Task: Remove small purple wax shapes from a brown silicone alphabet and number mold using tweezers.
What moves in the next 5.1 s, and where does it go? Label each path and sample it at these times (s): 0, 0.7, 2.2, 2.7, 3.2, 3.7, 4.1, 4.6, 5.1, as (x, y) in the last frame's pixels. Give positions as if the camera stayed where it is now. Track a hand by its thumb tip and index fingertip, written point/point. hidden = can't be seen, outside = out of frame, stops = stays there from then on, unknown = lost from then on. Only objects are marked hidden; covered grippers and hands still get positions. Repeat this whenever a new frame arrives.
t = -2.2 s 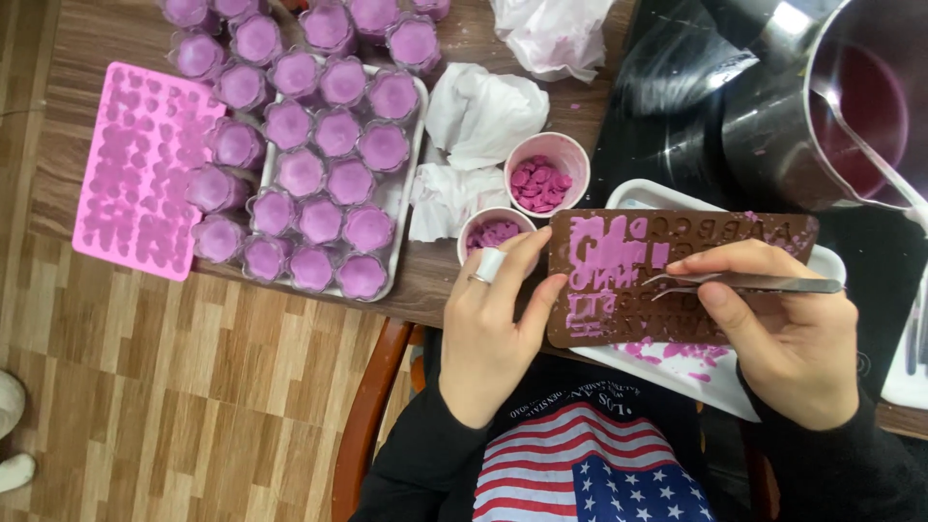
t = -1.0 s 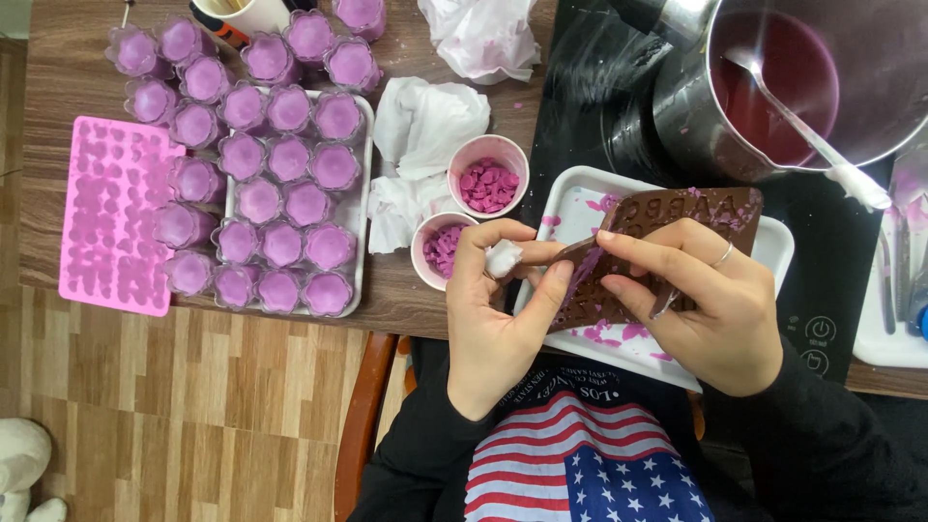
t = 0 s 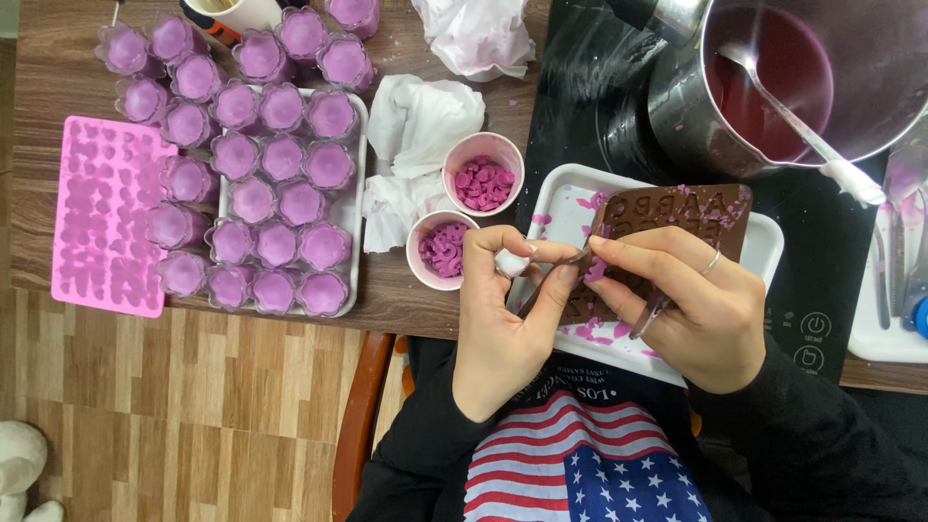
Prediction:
brown silicone alphabet mold: (635, 252) (632, 252) (619, 248) stops
metal tweezers: (652, 312) (651, 314) (748, 285) (715, 281) (691, 275) (701, 270) (712, 258) (697, 260) (767, 255)
small purple wax letter: (594, 270) (596, 267) (688, 275) (659, 289) (645, 298) (637, 292) (639, 273) (626, 291) (620, 302)
left hand: (570, 272)/(529, 249) (569, 275)/(532, 252) (533, 247)/(505, 222) (655, 323)/(640, 263) (639, 307)/(645, 266) (626, 306)/(628, 272) (635, 290)/(628, 252) (623, 302)/(620, 265) (619, 316)/(621, 278)
right hand: (596, 285)/(602, 241) (592, 275)/(618, 245) (678, 297)/(672, 260) (674, 306)/(645, 273) (655, 316)/(631, 279) (655, 293)/(635, 279) (658, 276)/(646, 268) (656, 287)/(633, 270) (804, 249)/(732, 236)

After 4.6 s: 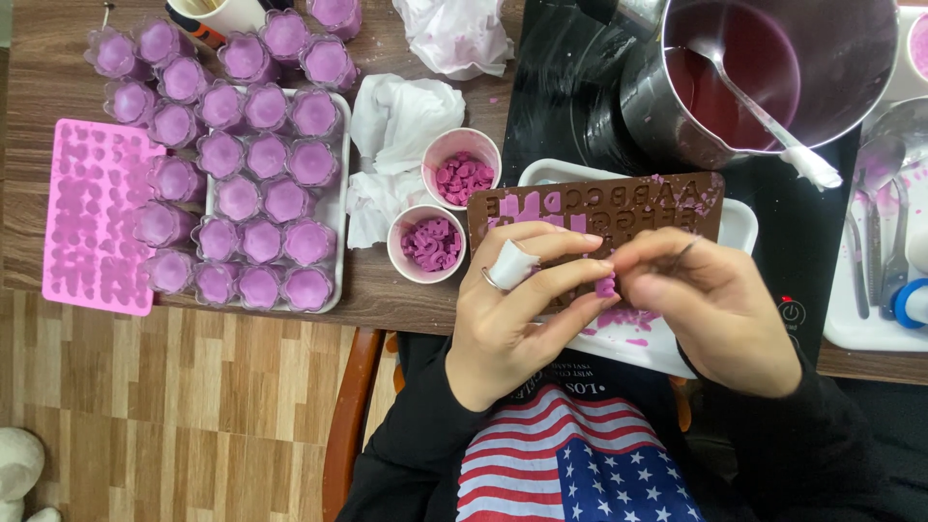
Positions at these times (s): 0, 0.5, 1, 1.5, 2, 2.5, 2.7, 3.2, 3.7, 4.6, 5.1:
metal tweezers: (679, 257) (742, 249) (702, 249) (698, 246) (703, 244) (721, 253) (718, 251) (715, 253) (709, 251) (718, 259) (717, 258)
small purple wax letter: (606, 287) (602, 298) (605, 303) (612, 304) stops
left hand: (605, 298)/(599, 261) (601, 312)/(601, 274) (604, 320)/(608, 280) (607, 321)/(616, 283) (608, 319)/(618, 281) (617, 333)/(623, 290) (615, 327)/(622, 285) (617, 334)/(624, 292) (612, 316)/(615, 276) (612, 320)/(616, 278) (613, 323)/(617, 281)
right hand: (640, 285)/(617, 268) (777, 243)/(709, 232) (679, 264)/(671, 238) (671, 261)/(667, 238) (674, 262)/(668, 239) (685, 268)/(685, 245) (684, 269)/(683, 243) (674, 272)/(673, 250) (674, 268)/(671, 245) (678, 279)/(679, 253) (676, 275)/(677, 250)

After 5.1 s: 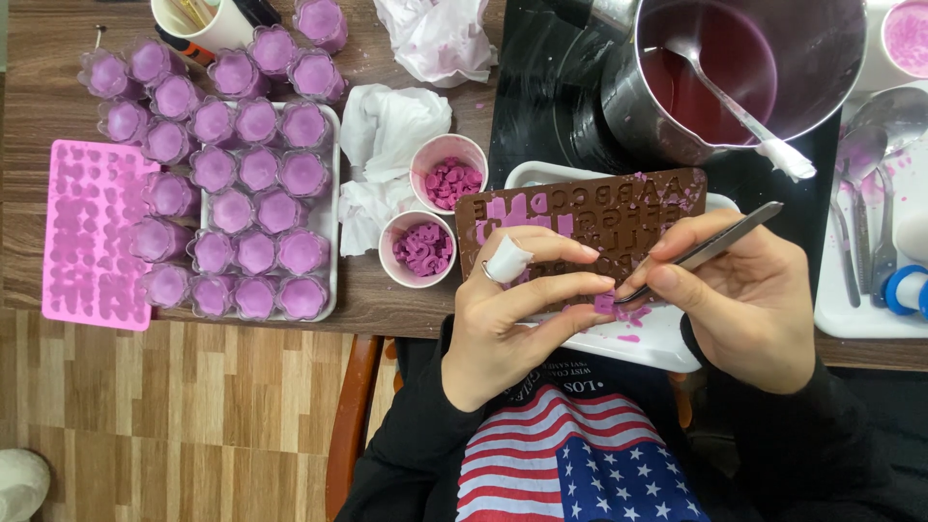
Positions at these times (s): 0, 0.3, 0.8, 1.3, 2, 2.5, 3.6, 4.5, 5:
metal tweezers: (699, 255) (695, 255) (698, 253) (693, 249) (683, 248) (681, 250) (660, 237) (641, 249) (572, 313)
small purple wax letter: (603, 303) (602, 303) (598, 300) (575, 298) (573, 304) (580, 307) hidden hidden hidden
left hand: (600, 323)/(601, 281) (599, 323)/(599, 281) (594, 316)/(594, 277) (578, 315)/(570, 275) (574, 318)/(570, 283) (578, 320)/(576, 285) (431, 272)/(408, 240) (494, 234)/(474, 189) (507, 236)/(494, 215)
right hand: (660, 274)/(660, 248) (655, 276)/(655, 251) (658, 274)/(658, 248) (651, 267)/(652, 242) (643, 267)/(645, 238) (639, 270)/(640, 242) (622, 254)/(621, 231) (635, 245)/(603, 238) (552, 302)/(539, 277)

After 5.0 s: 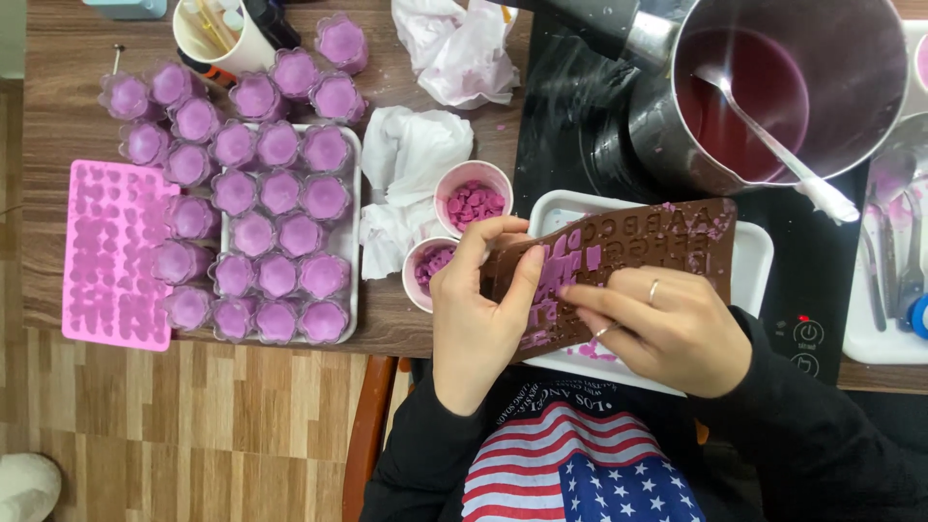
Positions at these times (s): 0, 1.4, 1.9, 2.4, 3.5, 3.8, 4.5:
brown silicone alphabet mold: (615, 274) (623, 267) (615, 266) (616, 266) (610, 266) (603, 258) (603, 258)
metal tweezers: (605, 331) (622, 372) (648, 346) (649, 346) (738, 273) (709, 282) (657, 326)
small purple wax letter: hidden hidden (575, 278) (584, 285) (650, 264) (622, 277) (591, 325)
left hand: (540, 252)/(525, 229) (533, 266)/(520, 248) (551, 272)/(533, 246) (558, 276)/(529, 242) (535, 243)/(505, 208) (597, 300)/(585, 261) (570, 339)/(598, 304)
right hand: (583, 318)/(570, 293) (586, 324)/(575, 296) (581, 300)/(594, 266) (588, 293)/(599, 265) (679, 265)/(655, 260) (647, 282)/(634, 269) (595, 338)/(592, 322)

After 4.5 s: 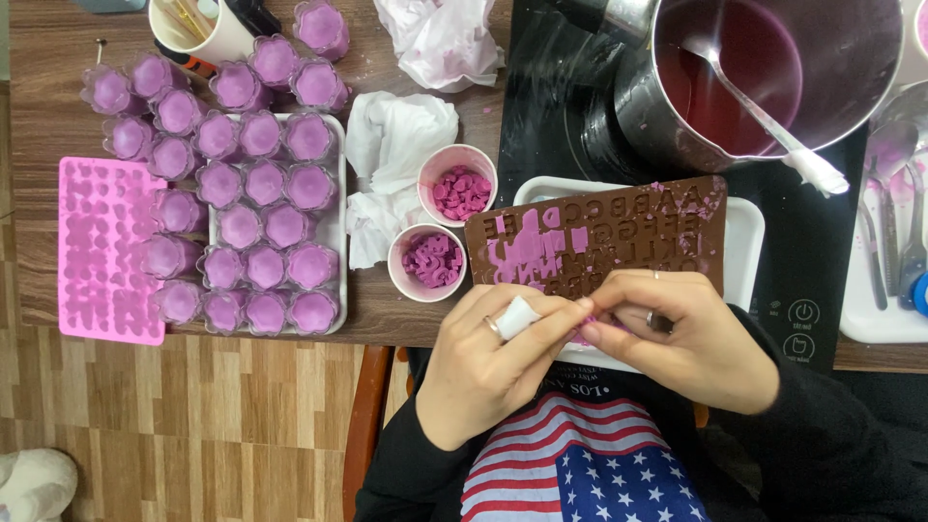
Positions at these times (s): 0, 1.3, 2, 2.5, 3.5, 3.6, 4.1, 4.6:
metal tweezers: (655, 320) hidden (653, 311) (674, 300) (682, 302) (688, 301) (691, 289) (691, 293)
small purple wax letter: (586, 322) (540, 299) (554, 310) (575, 317) (593, 336) (597, 341) (600, 327) (601, 337)
left hand: (564, 338)/(590, 303) (541, 305)/(537, 279) (551, 317)/(545, 288) (573, 327)/(572, 295) (590, 347)/(596, 313) (598, 359)/(602, 320) (597, 336)/(601, 304) (598, 345)/(608, 311)
right hand: (592, 335)/(588, 317) (589, 363)/(579, 323) (620, 319)/(619, 293) (645, 317)/(647, 288) (654, 324)/(653, 294) (656, 322)/(655, 295) (665, 309)/(664, 277) (664, 315)/(662, 285)

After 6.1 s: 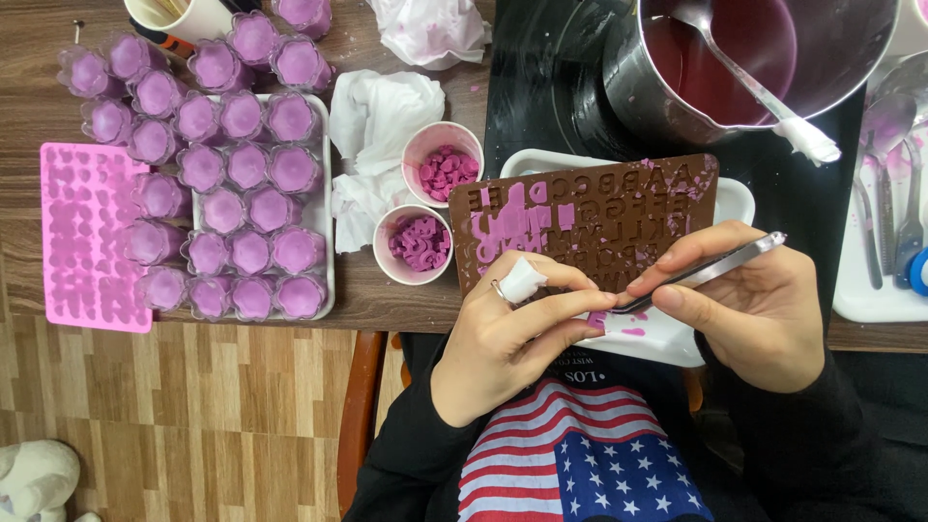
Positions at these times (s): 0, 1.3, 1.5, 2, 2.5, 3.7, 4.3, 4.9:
metal tweezers: (697, 274) (703, 279) (702, 277) (704, 279) (708, 267) (712, 284) (694, 287) (632, 278)
small purple wax letter: (596, 320) (602, 322) (598, 319) (600, 324) (598, 327) (587, 319) (581, 316) (451, 283)
left hand: (596, 334)/(611, 296) (599, 339)/(612, 303) (599, 337)/(607, 300) (600, 338)/(609, 302) (597, 342)/(610, 305) (592, 338)/(594, 297) (584, 336)/(586, 297) (468, 298)/(449, 263)
right hand: (668, 296)/(669, 264) (655, 299)/(657, 265) (659, 300)/(661, 263) (666, 302)/(668, 263) (681, 292)/(687, 252) (676, 303)/(694, 273) (664, 310)/(677, 278) (602, 293)/(602, 257)

